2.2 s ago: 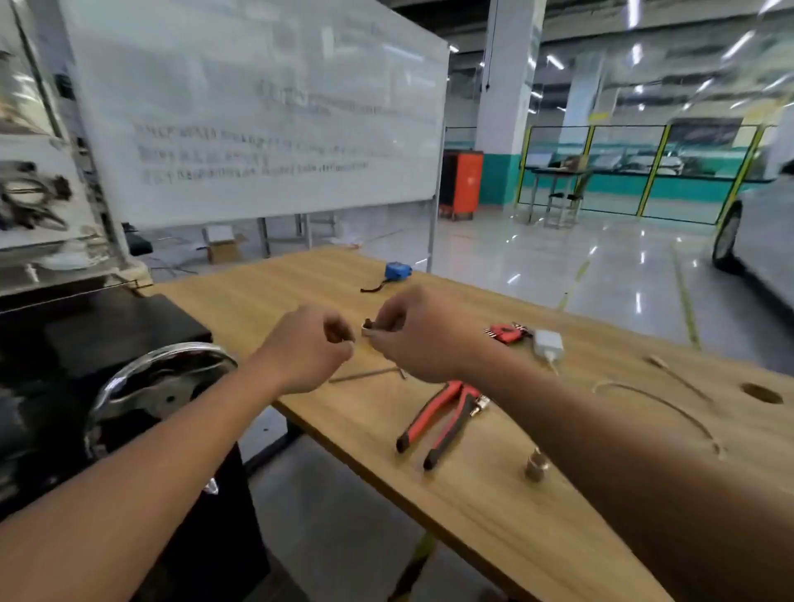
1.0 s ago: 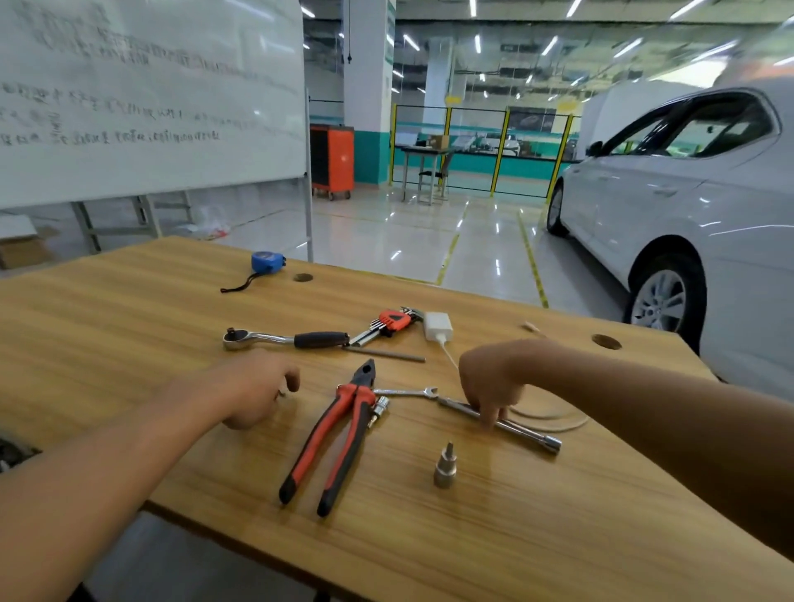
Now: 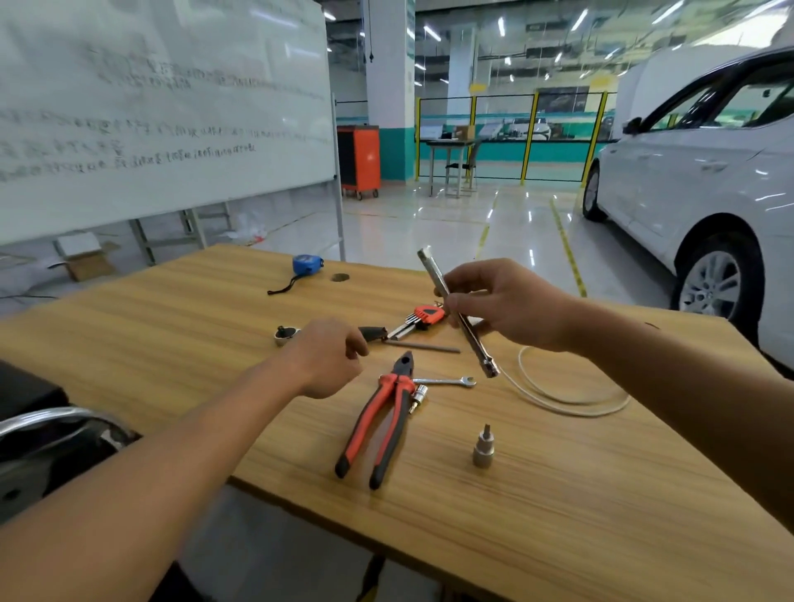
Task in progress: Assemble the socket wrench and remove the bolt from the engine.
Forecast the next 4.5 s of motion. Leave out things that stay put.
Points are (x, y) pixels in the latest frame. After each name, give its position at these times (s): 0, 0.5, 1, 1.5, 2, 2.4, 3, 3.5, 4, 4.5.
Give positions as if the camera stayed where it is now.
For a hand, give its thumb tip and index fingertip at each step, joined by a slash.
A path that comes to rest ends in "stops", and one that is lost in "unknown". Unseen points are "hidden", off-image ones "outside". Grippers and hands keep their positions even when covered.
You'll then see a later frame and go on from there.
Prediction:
ratchet wrench with black handle: (354, 333) (354, 333) (354, 333) (354, 333) (292, 334) (62, 223) hidden hidden hidden hidden
chrome extension bar: (458, 312) (461, 345) (365, 326) (293, 364) (56, 303) outside hidden hidden hidden hidden
small chrome bit socket: (418, 397) (434, 384) (327, 331) (263, 371) outside outside hidden hidden hidden hidden
left hand: (363, 358)/(372, 350) (436, 382)/(436, 377) (320, 333)/(333, 330) (266, 378)/(255, 395) (91, 339)/(73, 373) outside unknown
right hand: (445, 300)/(433, 297) (466, 344)/(459, 348) (373, 324)/(384, 346) (298, 364)/(326, 381) (280, 333)/(297, 320) (79, 229)/(110, 258) unknown

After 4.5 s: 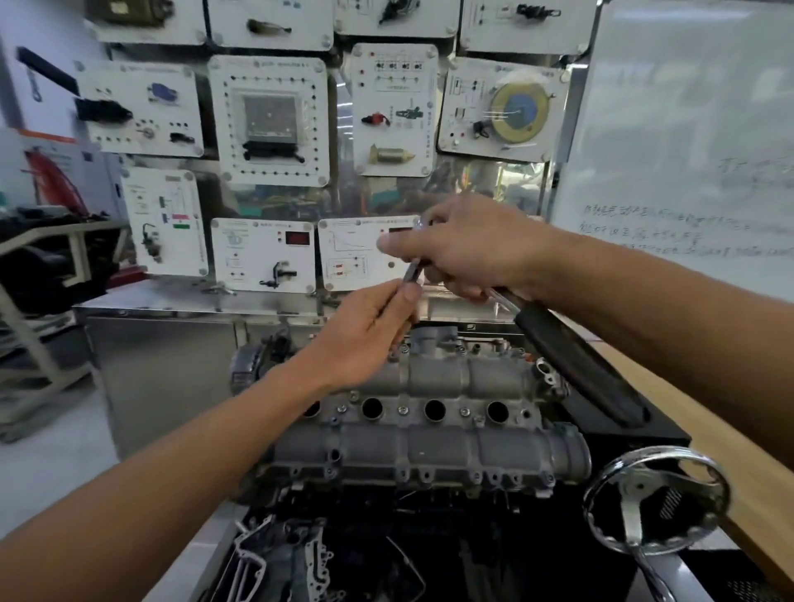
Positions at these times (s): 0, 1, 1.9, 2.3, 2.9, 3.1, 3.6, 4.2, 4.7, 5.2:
ratchet wrench with black handle: (521, 312) (427, 366) (310, 327) (373, 316) (405, 338) (402, 333) (474, 282) (457, 265) (632, 375) (617, 400)
chrome extension bar: (408, 283) hidden hidden hidden (403, 392) (405, 391) hidden hidden (480, 385) hidden
small chrome bit socket: hidden hidden hidden hidden (402, 409) (402, 407) (404, 409) (406, 410) (436, 412) (468, 415)
left hand: (417, 285)/(409, 327) (348, 358)/(358, 373) (355, 369)/(325, 395) (404, 354)/(397, 364) (426, 373)/(420, 383) (426, 369)/(420, 372) (445, 397)/(435, 408) (433, 387)/(435, 379) (491, 370)/(493, 355) (489, 389)/(489, 378)
right hand: (376, 245)/(410, 266) (321, 343)/(338, 343) (314, 359)/(337, 350) (369, 338)/(390, 328) (405, 355)/(427, 350) (406, 350)/(433, 348) (424, 377)/(429, 365) (441, 351)/(435, 355) (490, 330)/(523, 339) (485, 352)/(516, 362)

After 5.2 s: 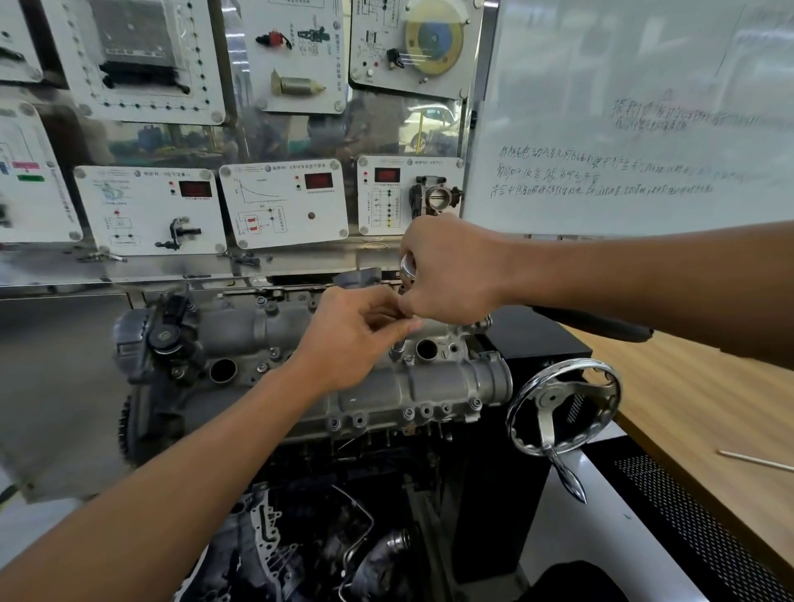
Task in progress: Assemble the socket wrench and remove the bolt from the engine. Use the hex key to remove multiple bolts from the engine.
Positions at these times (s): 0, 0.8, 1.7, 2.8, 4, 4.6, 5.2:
ratchet wrench with black handle: (533, 310) (493, 360) (617, 295) outside stops
chrome extension bar: hidden hidden (473, 263) (768, 420) stops
small chrome bit socket: (396, 354) hidden hidden (704, 410) stops
L-shaped hex key: (759, 460) (759, 460) (759, 460) outside (504, 399) (490, 407) (493, 412)
left hand: (414, 324)/(414, 314) (420, 313)/(413, 309) (472, 288)/(480, 250) (744, 464)/(743, 458) (465, 373)/(477, 366) (499, 396)/(495, 404) (504, 395)/(485, 411)
right hand: (406, 284)/(438, 290) (405, 301)/(416, 309) (499, 262)/(494, 260) outside (501, 400)/(510, 428) (480, 405)/(476, 443) (484, 404)/(478, 439)

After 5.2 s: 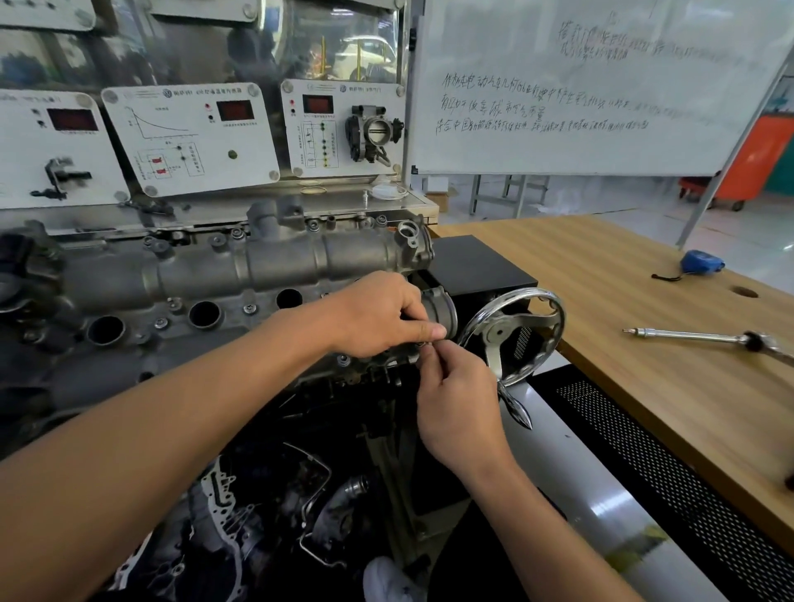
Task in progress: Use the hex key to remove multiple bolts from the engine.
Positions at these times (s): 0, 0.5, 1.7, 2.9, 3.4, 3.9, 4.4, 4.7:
L-shaped hex key: (431, 345) (429, 322) (347, 363) (358, 345) (309, 278) (250, 418) (211, 457) (180, 460)
left hand: (447, 330)/(427, 349) (429, 333)/(430, 339) (353, 339)/(357, 345) (368, 337)/(355, 358) (323, 287)/(334, 290) (251, 369)/(268, 361) (245, 371)/(268, 364) (245, 369)/(268, 371)
right hand: (426, 342)/(421, 379) (428, 299)/(426, 299) (354, 358)/(356, 407) (365, 354)/(378, 352) (324, 276)/(348, 278) (249, 427)/(248, 469) (209, 435)/(187, 486) (193, 422)/(156, 463)

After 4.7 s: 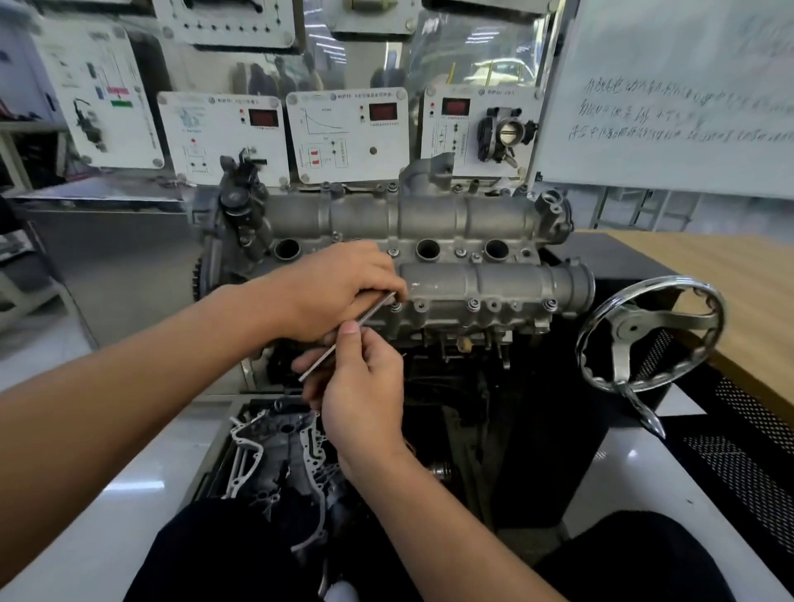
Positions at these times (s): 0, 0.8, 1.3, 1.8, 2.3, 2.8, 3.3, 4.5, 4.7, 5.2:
L-shaped hex key: (349, 331) (342, 308) (348, 327) (381, 333) (432, 290) (410, 232) (356, 311) (268, 339) (275, 347) (303, 351)
left hand: (389, 294)/(406, 301) (407, 284)/(396, 302) (409, 292)/(399, 306) (414, 287)/(403, 306) (410, 279)/(386, 308) (371, 259)/(382, 259) (308, 290)/(321, 279) (316, 290)/(313, 293) (319, 284)/(315, 302) (320, 284)/(315, 306)
right hand: (349, 321)/(319, 345) (336, 298)/(297, 311) (345, 318)/(310, 342) (374, 332)/(352, 377) (438, 286)/(450, 305) (419, 227)/(420, 239) (363, 321)/(382, 341) (231, 355)/(215, 394) (244, 361)/(231, 407) (283, 374)/(297, 425)

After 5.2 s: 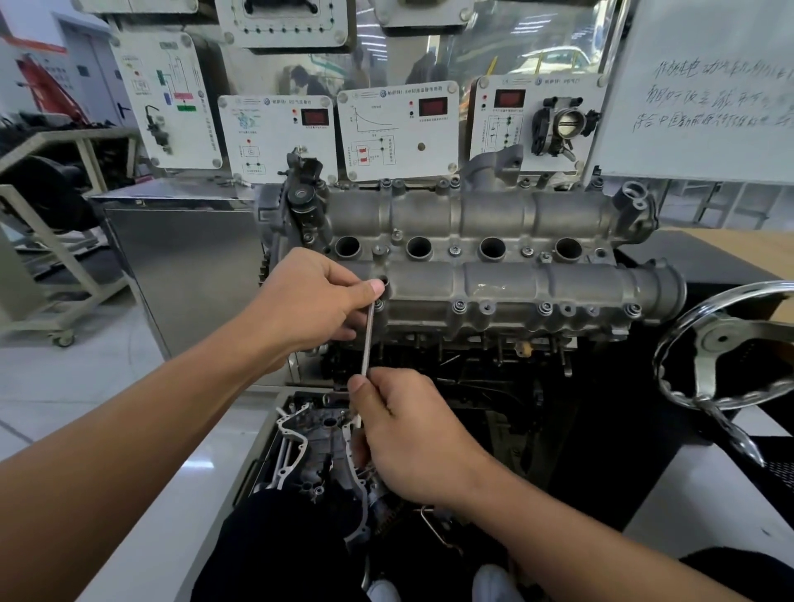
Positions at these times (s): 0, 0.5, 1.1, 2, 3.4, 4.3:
L-shaped hex key: (367, 351) (438, 268) (370, 249) (369, 245) (274, 334) (283, 339)
left hand: (384, 283)/(377, 305) (381, 262)/(361, 300) (389, 284)/(376, 302) (319, 263)/(321, 272) (304, 279)/(306, 273) (296, 280)/(316, 238)
right hand: (348, 374)/(363, 427) (477, 248)/(480, 265) (370, 206)/(349, 199) (394, 245)/(396, 253) (251, 363)/(270, 416) (273, 368)/(290, 417)

